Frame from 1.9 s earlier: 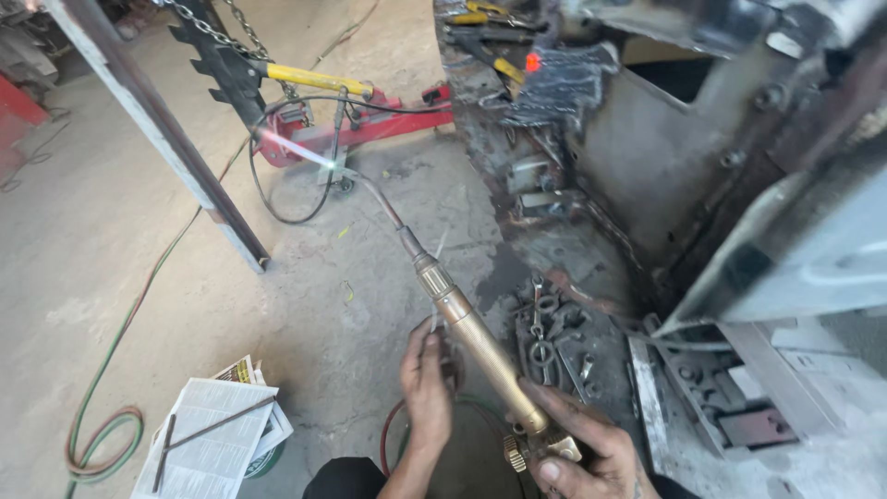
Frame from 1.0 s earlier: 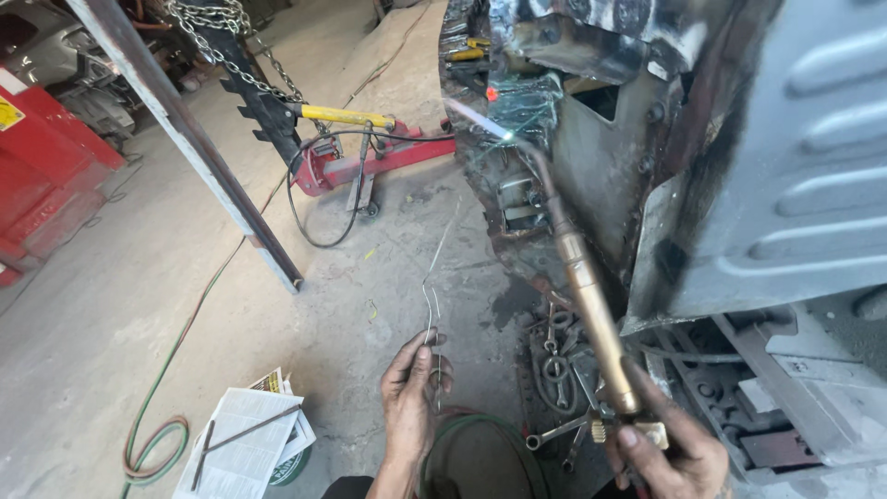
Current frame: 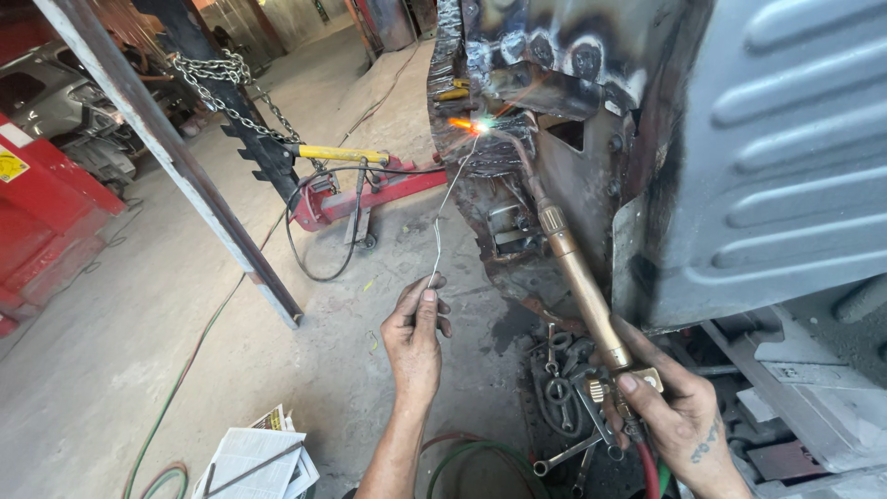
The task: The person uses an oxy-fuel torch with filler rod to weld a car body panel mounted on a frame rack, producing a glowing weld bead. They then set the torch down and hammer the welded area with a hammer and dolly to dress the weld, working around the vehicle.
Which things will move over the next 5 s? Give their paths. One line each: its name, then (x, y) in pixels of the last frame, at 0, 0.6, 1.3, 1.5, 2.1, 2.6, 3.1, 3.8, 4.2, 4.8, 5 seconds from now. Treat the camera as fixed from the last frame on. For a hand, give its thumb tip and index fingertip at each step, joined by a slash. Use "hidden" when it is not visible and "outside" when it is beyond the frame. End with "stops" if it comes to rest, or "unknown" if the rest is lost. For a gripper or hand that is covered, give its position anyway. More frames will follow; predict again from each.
thin bent filler rod: (438, 222) (442, 217) (436, 226) (431, 249) (410, 307) (409, 294) (436, 245) (445, 219) stops
left hand: (431, 293)/(442, 279) (435, 287)/(446, 272) (429, 296)/(438, 279) (422, 318)/(432, 302) (406, 370)/(414, 356) (405, 356)/(412, 342) (430, 317)/(440, 302) (438, 290)/(445, 273) stops
right hand: (625, 381)/(617, 326) (630, 379)/(623, 325) (626, 379)/(620, 325) (627, 378)/(620, 325) (631, 376)/(623, 326) (630, 362)/(624, 317) (633, 380)/(627, 325) (632, 380)/(626, 324) stops

